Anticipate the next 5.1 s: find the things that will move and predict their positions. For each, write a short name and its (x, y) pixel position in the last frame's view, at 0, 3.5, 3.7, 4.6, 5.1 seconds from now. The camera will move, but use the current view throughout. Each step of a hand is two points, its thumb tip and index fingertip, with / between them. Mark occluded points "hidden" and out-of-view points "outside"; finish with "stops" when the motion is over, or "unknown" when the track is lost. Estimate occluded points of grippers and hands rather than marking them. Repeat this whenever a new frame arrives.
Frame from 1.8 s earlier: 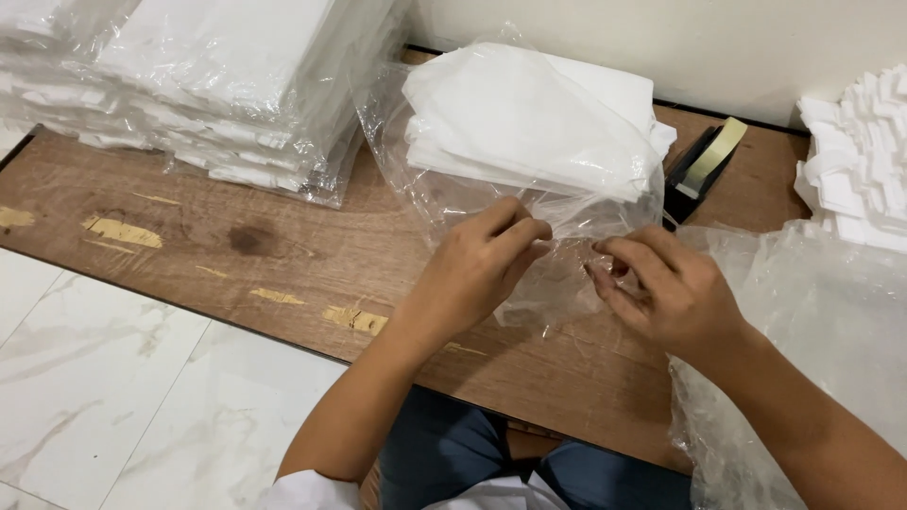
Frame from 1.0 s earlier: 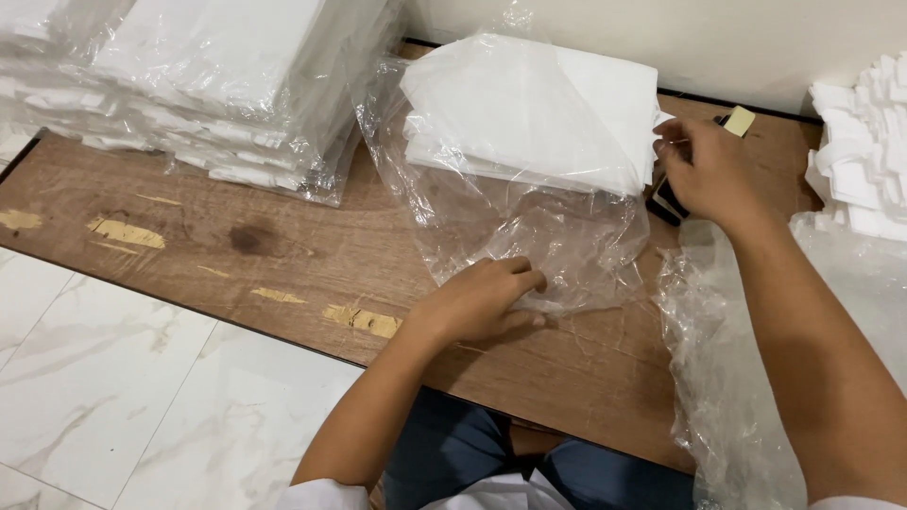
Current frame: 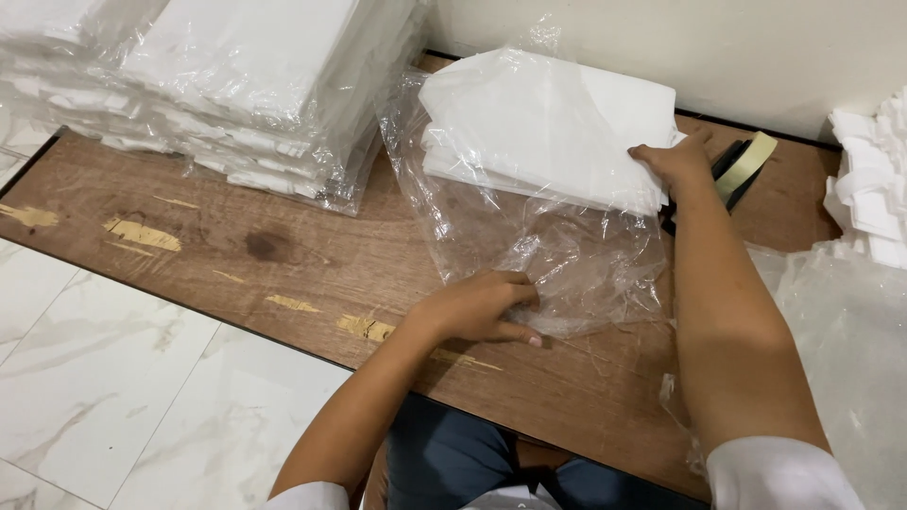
clear plastic bag: (536, 220) (478, 218) stops
stack of white fabric bags: (553, 130) (668, 10) (645, 89) (548, 136) (552, 128)
left hand: (539, 347)/(530, 314) (522, 156)/(552, 114) (528, 164)/(499, 158) (491, 166)/(429, 165) (510, 160)/(471, 154)
right hand: (638, 148)/(703, 132) (837, 108)/(834, 118) (721, 175)/(809, 152) (617, 231)/(638, 179) (518, 209)/(511, 156)

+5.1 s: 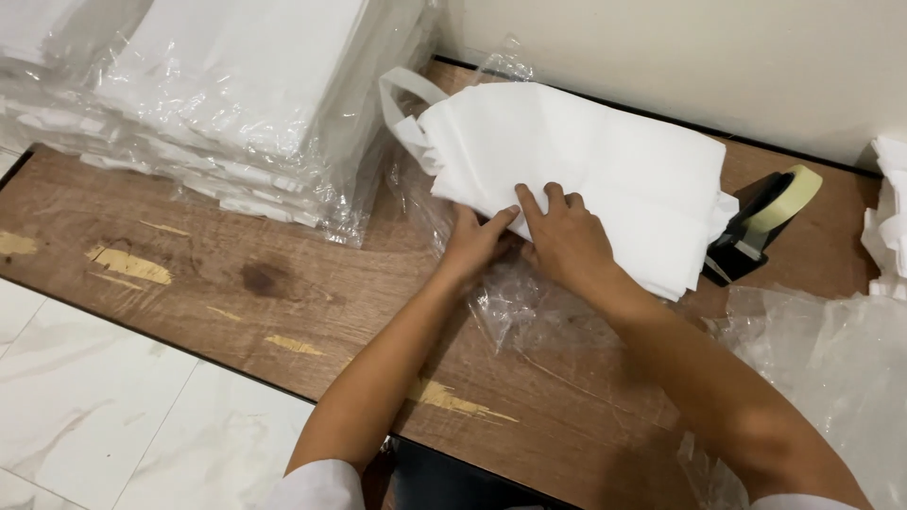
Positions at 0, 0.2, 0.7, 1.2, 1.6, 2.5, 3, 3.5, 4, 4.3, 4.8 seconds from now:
stack of white fabric bags: (581, 181) (581, 179) (583, 184) (587, 185) (585, 184) (601, 183) (594, 182) (591, 186) (591, 184) (592, 184) (585, 187)
left hand: (528, 202)/(483, 186) (458, 186)/(449, 198) (427, 167)/(394, 132) (436, 170)/(412, 132) (442, 167)/(425, 142) (473, 206)/(487, 174) (505, 236)/(496, 200) (463, 178)/(442, 164) (469, 184)/(453, 170) (473, 180)/(444, 175) (475, 183)/(447, 177)
right hand: (533, 246)/(526, 189) (521, 240)/(527, 182) (504, 230)/(519, 194) (506, 227)/(514, 195) (521, 217)/(528, 187) (564, 192)/(573, 165) (513, 219)/(514, 183) (508, 227)/(502, 190) (516, 237)/(509, 194) (518, 240)/(515, 194) (561, 134)/(570, 105)

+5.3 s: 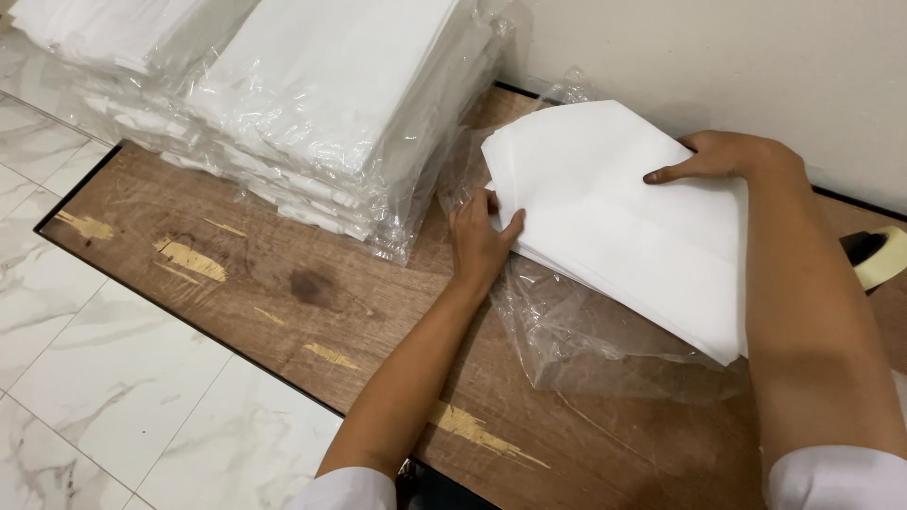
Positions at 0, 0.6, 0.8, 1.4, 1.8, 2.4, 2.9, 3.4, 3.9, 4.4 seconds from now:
stack of white fabric bags: (631, 220) (633, 222) (635, 223) (676, 199) (770, 203) (837, 276) (788, 297) (751, 294) (724, 284) (714, 285)
left hand: (522, 213)/(497, 209) (520, 214)/(496, 212) (516, 214)/(495, 213) (515, 209)/(483, 194) (458, 186)/(451, 162) (561, 234)/(528, 183) (566, 265)/(546, 238) (614, 312)/(520, 229) (589, 285)/(537, 230) (598, 267)/(537, 211)
right hand: (646, 178)/(662, 168) (645, 182)/(646, 158) (643, 184)/(644, 173) (707, 172)/(684, 102) (845, 178)/(842, 48) outside (858, 287)/(867, 167) (813, 285)/(819, 192) (791, 303)/(807, 179) (820, 363)/(830, 210)

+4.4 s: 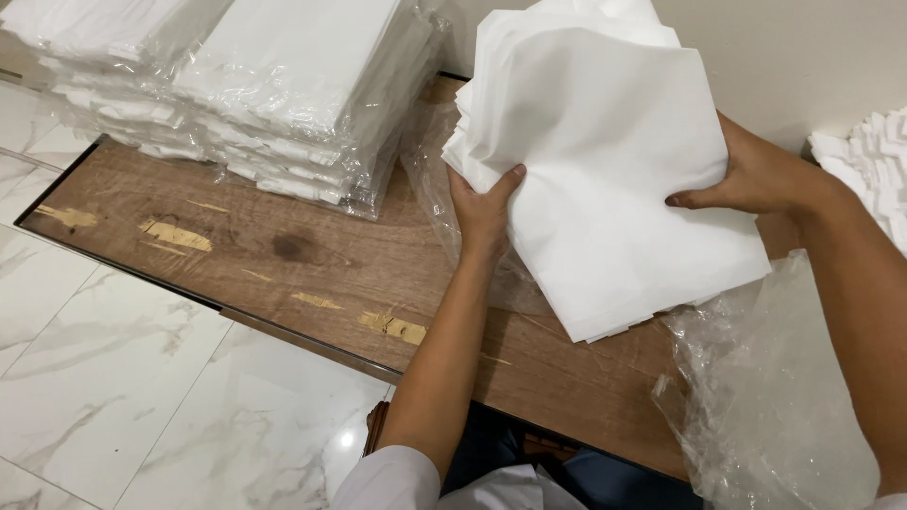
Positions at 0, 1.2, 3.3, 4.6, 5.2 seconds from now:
clear plastic bag: (442, 198) (442, 198) (507, 198) (487, 202) (490, 215)
stack of white fabric bags: (602, 170) (568, 131) (758, 338) (670, 271) (633, 271)
left hand: (521, 167)/(475, 139) (569, 172)/(513, 137) (506, 278)/(522, 253) (445, 299)/(451, 290) (483, 350)/(477, 351)
right hand: (672, 207)/(668, 107) (585, 235)/(635, 101) (836, 388)/(758, 276) (732, 311)/(671, 230) (691, 313)/(636, 254)

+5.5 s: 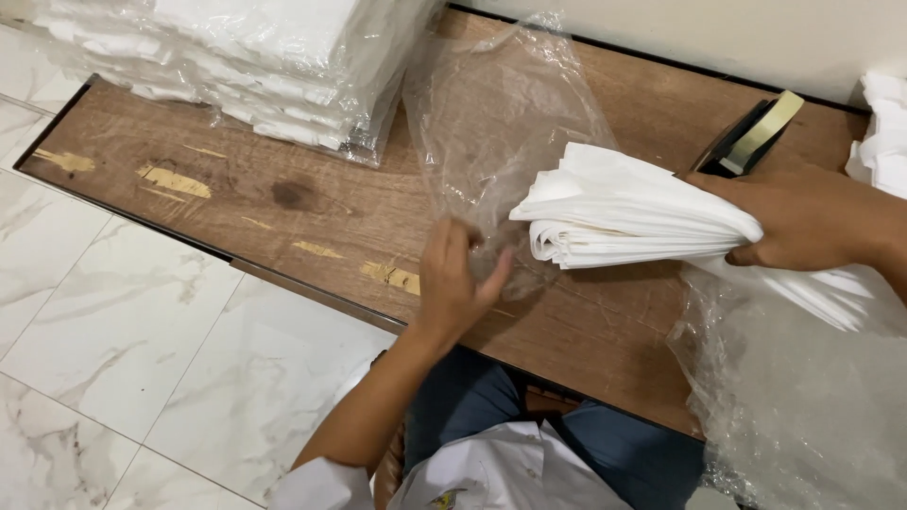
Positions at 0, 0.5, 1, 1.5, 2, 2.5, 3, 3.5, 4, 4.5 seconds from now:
clear plastic bag: (503, 149) (519, 132) (602, 140) (671, 74) (724, 74) (705, 76) (685, 95) (687, 108) (619, 145) (559, 150)
stack of white fabric bags: (673, 220) (684, 232) (653, 195) (665, 113) (724, 93) (695, 96) (685, 95) (683, 110) (604, 145) (548, 160)
left hand: (512, 247)/(486, 240) (575, 162)/(566, 163) (729, 203)/(757, 181) (705, 244)/(688, 195) (577, 197)/(592, 179) (586, 205)/(582, 180) (579, 266)/(531, 222) (556, 235)/(550, 237) (579, 296)/(571, 263) (590, 293)/(556, 269)
right hand: (735, 262)/(670, 187) (736, 278)/(689, 182) (662, 240)/(677, 190) (662, 127)/(703, 92) (757, 84)/(804, 127) (720, 100)/(744, 77) (715, 93)/(735, 81) (721, 110)/(740, 110) (591, 127)/(619, 71) (514, 100)/(574, 51)

